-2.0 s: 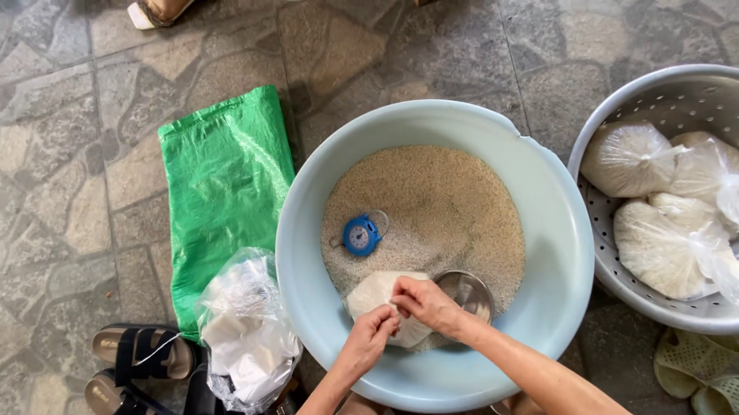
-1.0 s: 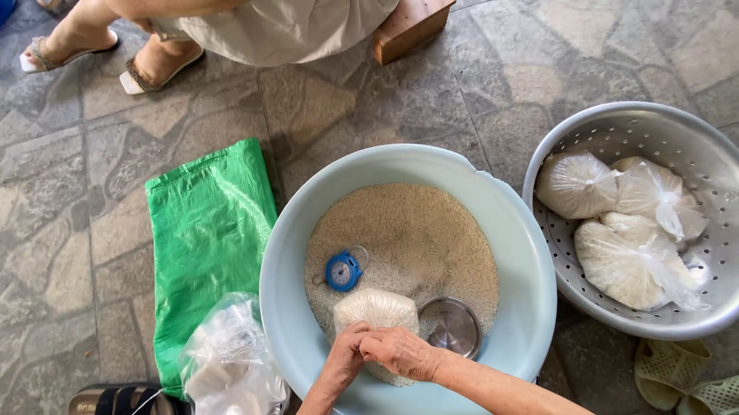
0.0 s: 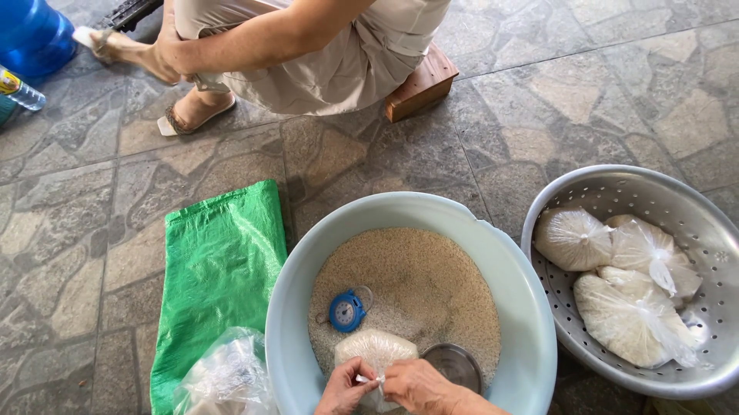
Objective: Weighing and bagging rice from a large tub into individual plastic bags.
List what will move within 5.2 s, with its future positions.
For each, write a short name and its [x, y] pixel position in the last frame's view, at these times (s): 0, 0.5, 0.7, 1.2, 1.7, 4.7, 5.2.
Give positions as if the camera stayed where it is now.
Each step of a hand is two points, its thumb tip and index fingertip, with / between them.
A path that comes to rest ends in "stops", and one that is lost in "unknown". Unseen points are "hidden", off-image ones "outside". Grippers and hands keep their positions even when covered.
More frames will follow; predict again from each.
knotted plastic bag of rice: [375, 361] [372, 362] [373, 359] [371, 363] [377, 363] [531, 258] [616, 291]
left hand: [377, 382]/[370, 378] [381, 384]/[379, 383] [393, 378]/[393, 369] [390, 381]/[388, 374] [383, 388]/[387, 381] unknown
right hand: [392, 397]/[394, 394] [387, 370]/[381, 363] [391, 368]/[381, 361] [388, 369]/[381, 365] [396, 372]/[392, 368] [589, 283]/[564, 302] [700, 282]/[680, 287]

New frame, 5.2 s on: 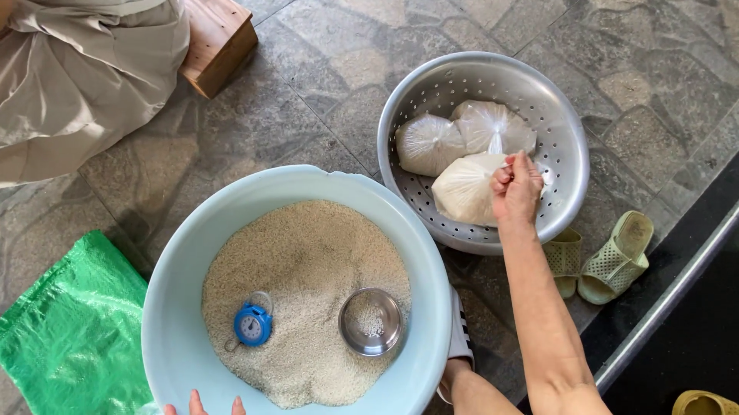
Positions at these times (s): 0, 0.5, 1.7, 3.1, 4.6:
knotted plastic bag of rice: [471, 188] [441, 190] hidden hidden [436, 194]
clear plastic rice bag: hidden hidden hidden outside [315, 344]
small steel bowl: [371, 322] [371, 322] [391, 308] [380, 330] [380, 330]
right hand: [522, 151]/[511, 163] [467, 182]/[461, 186] [390, 279]/[390, 269] [347, 311]/[338, 312] [315, 357]/[306, 345]

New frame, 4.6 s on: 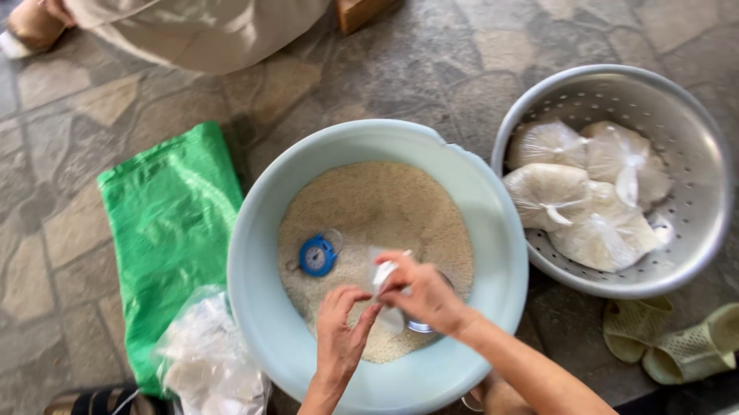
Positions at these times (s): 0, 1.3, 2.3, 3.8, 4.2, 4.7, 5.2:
clear plastic rice bag: [389, 288] [381, 272] [340, 279] [317, 244] [423, 248] [417, 254] [414, 255]
small steel bowl: [428, 307] [428, 307] [428, 307] [386, 313] [433, 330] [423, 305] [424, 250]
left hand: [378, 307]/[368, 298] [371, 310]/[382, 294] [295, 307]/[290, 277] [299, 268]/[289, 254] [385, 268]/[381, 245] [376, 278]/[380, 254] [404, 296]/[410, 262]
right hand: [386, 300]/[383, 285] [381, 305]/[379, 298] [438, 275]/[442, 251] [411, 312]/[397, 291] [457, 320]/[443, 301] [447, 304]/[439, 298] [440, 248]/[437, 223]

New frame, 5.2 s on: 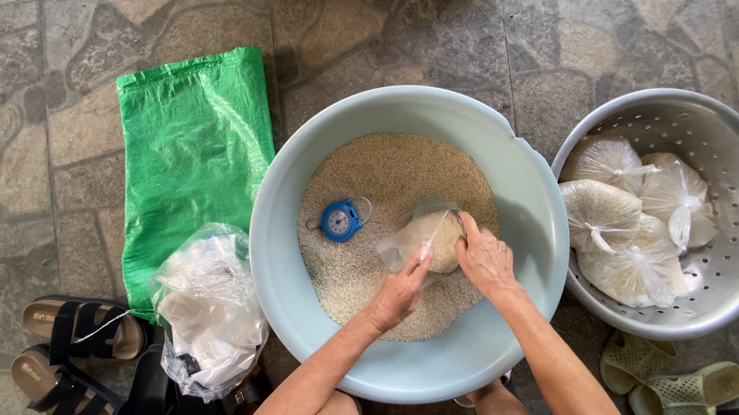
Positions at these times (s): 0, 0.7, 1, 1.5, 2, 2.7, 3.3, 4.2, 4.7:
clear plastic rice bag: [425, 240] [416, 238] [412, 241] [417, 231] [416, 234] [417, 233] [414, 237] stops
small steel bowl: [442, 239] [434, 248] [447, 249] [472, 241] [425, 283] [446, 304] [429, 259] [433, 244] [474, 231]
left hand: [412, 280]/[427, 248] [407, 274]/[405, 233] [401, 272]/[397, 234] [390, 247]/[377, 209] [372, 307]/[362, 290] [405, 245]/[383, 224] [394, 263]/[393, 269] [396, 256]/[396, 262] [388, 253]/[387, 256]
right hand: [462, 241]/[465, 215] [452, 234]/[456, 212] [464, 233]/[468, 220] [485, 248]/[481, 224] [445, 302]/[431, 269] [471, 301]/[453, 266] [459, 257]/[447, 231] [438, 233]/[448, 214] [502, 218]/[504, 205]

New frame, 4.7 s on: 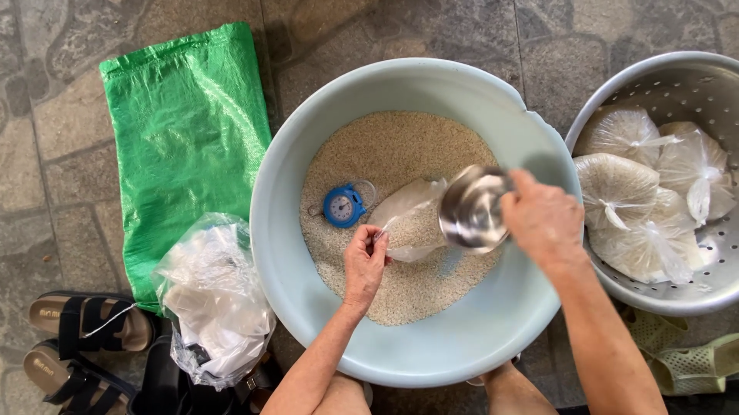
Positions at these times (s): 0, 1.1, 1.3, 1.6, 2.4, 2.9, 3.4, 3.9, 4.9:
clear plastic rice bag: [409, 220] [424, 227] [441, 240] [434, 231] [434, 237] [426, 239] [433, 241] [398, 229] [430, 236]
small steel bowl: [475, 209] [433, 160] [433, 160] [433, 160] [443, 165] [385, 155] [422, 165] [441, 237] [459, 241]
left hand: [386, 235]/[386, 239] [398, 264]/[396, 258] [408, 242]/[399, 242] [400, 236]/[407, 232] [435, 289]/[437, 280] [424, 276]/[420, 257] [410, 253]/[417, 264] [363, 224]/[391, 219] [397, 243]/[418, 226]
right hand: [504, 193]/[506, 180] [473, 226]/[470, 241] [494, 223]/[487, 237] [482, 218]/[478, 230] [460, 170]/[482, 139] [402, 151]/[413, 152] [444, 187]/[444, 164] [470, 246]/[469, 208] [473, 228]/[480, 221]

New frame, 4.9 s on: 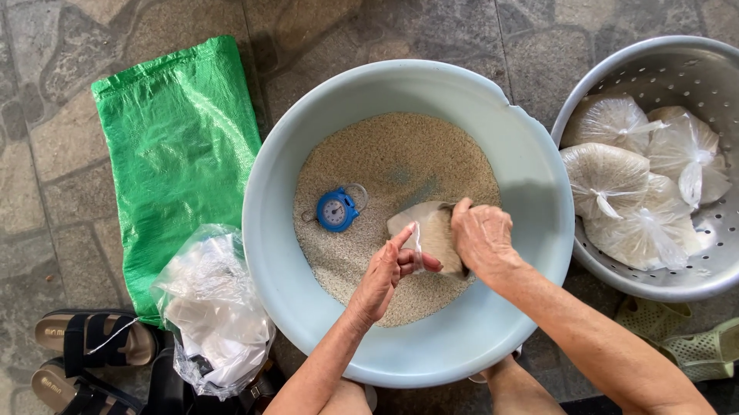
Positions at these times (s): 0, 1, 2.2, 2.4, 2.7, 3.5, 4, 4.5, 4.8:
clear plastic rice bag: [424, 235] [439, 236] [410, 238] [410, 247] [413, 246] [407, 234] [408, 232] [406, 235] [397, 239]
small steel bowl: [454, 239] [436, 151] [425, 162] stops
blue hanging scale: [335, 211] [335, 211] [335, 211] [335, 211] [337, 209] [448, 236] [446, 257] [439, 265] [433, 272]
left hand: [390, 244]/[413, 225] [386, 236]/[401, 223] [426, 265]/[429, 258] [428, 277]/[427, 261] [422, 274]/[432, 269] [420, 234]/[431, 233] [423, 235]/[431, 230] [417, 247]/[421, 244] [415, 245]/[418, 242]
right hand: [469, 225]/[475, 217] [464, 159]/[475, 135] [413, 278]/[407, 261] [368, 195]/[372, 174] [361, 201]/[360, 194] [497, 248]/[496, 236] [494, 270]/[489, 258] [484, 278]/[477, 264] [480, 287]/[474, 271]

